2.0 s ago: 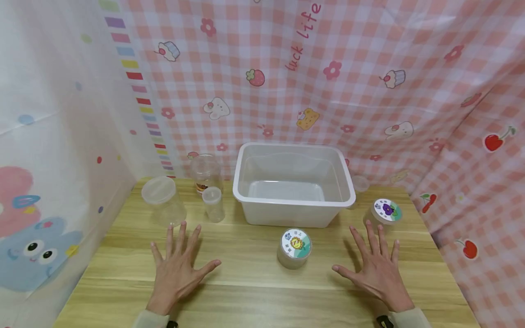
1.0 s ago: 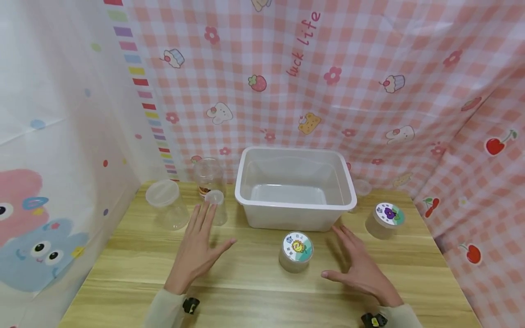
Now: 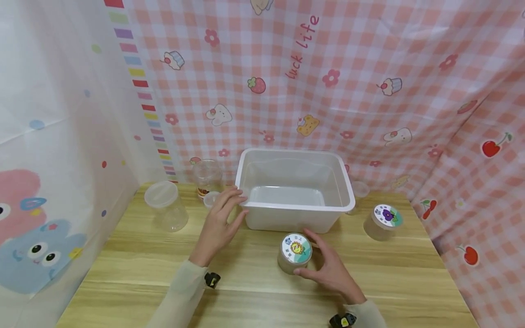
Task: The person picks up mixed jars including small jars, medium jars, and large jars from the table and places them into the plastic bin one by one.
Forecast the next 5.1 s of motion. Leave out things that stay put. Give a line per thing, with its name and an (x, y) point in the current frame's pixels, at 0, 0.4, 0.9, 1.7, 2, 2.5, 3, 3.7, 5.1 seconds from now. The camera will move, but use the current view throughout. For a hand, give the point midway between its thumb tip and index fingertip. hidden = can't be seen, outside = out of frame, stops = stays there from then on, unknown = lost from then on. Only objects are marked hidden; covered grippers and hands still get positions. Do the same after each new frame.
clear jar with yellow flower lid: (294, 253) (295, 253) (294, 253) (294, 255) (293, 255) (294, 252) (299, 246) (310, 217) (322, 178)
right hand: (297, 245) (295, 245) (294, 245) (293, 246) (293, 246) (294, 244) (299, 238) (311, 212) (316, 177)

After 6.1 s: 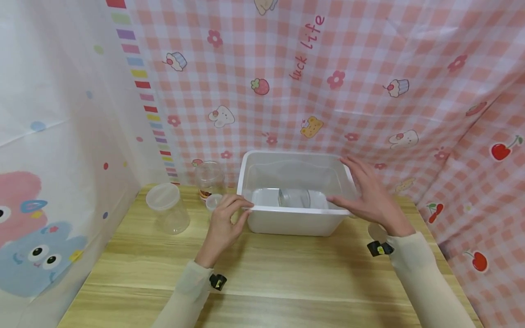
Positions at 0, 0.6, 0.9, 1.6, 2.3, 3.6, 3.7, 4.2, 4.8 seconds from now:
clear jar with purple flower lid: (377, 233) (377, 233) (377, 233) (377, 233) (377, 233) (385, 224) (384, 224) (386, 221) (388, 215)
right hand: (330, 178) (355, 183) (365, 185) (380, 196) (385, 208) (384, 217) (384, 217) (384, 215) (388, 210)

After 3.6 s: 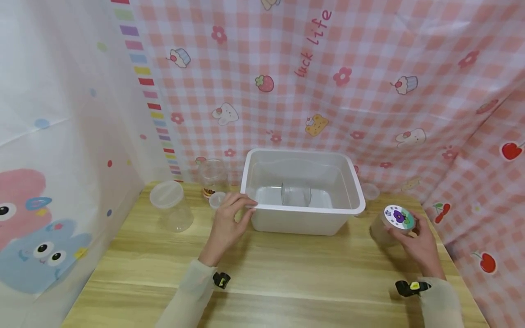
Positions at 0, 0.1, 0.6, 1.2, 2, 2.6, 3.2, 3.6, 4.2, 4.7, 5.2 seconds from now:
clear jar with purple flower lid: (393, 224) (393, 224) (394, 222) (397, 215) (400, 201) (391, 186) (371, 179) (356, 179) (311, 202) stops
right hand: (390, 217) (390, 216) (389, 215) (394, 209) (394, 198) (382, 186) (360, 178) (346, 178) (335, 182) (342, 178) (358, 174)

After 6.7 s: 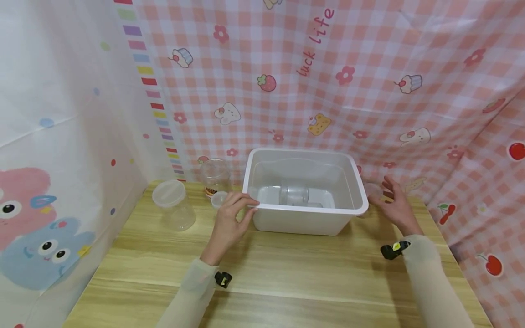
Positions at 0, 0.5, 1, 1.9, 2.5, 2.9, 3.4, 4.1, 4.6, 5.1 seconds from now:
small clear jar with translucent lid: (372, 196) (371, 196) (372, 198) (379, 198) (382, 195) (383, 192) (385, 188) (386, 181) (380, 172) (365, 164)
right hand: (370, 184) (366, 189) (368, 190) (375, 187) (378, 183) (380, 181) (383, 178) (382, 171) (373, 164) (357, 160)

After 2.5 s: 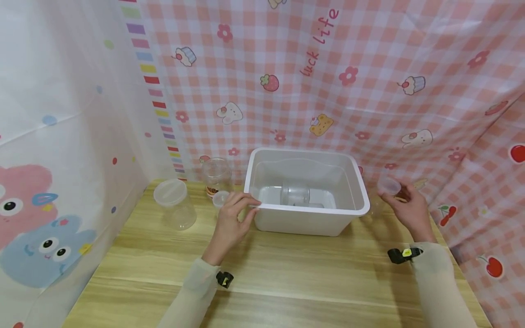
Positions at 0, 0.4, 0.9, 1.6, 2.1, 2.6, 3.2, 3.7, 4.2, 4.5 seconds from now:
small clear jar with translucent lid: (383, 196) (385, 193) (387, 189) (388, 182) (382, 173) (367, 165) (349, 167) (339, 173) (322, 198) (322, 198)
right hand: (379, 184) (382, 182) (385, 179) (384, 172) (375, 165) (359, 161) (341, 165) (331, 171) stops

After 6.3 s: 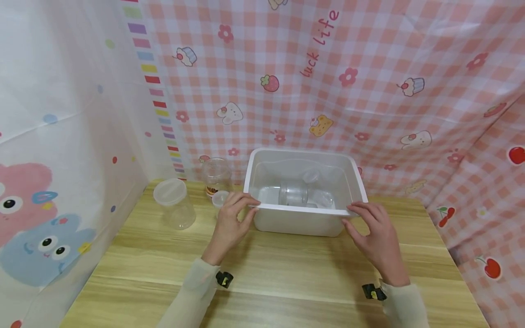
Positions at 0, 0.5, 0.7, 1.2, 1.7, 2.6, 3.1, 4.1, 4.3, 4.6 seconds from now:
left hand: (258, 205) (258, 204) (258, 204) (259, 204) (249, 196) (211, 180) (189, 179) (173, 190) (176, 193) (177, 195)

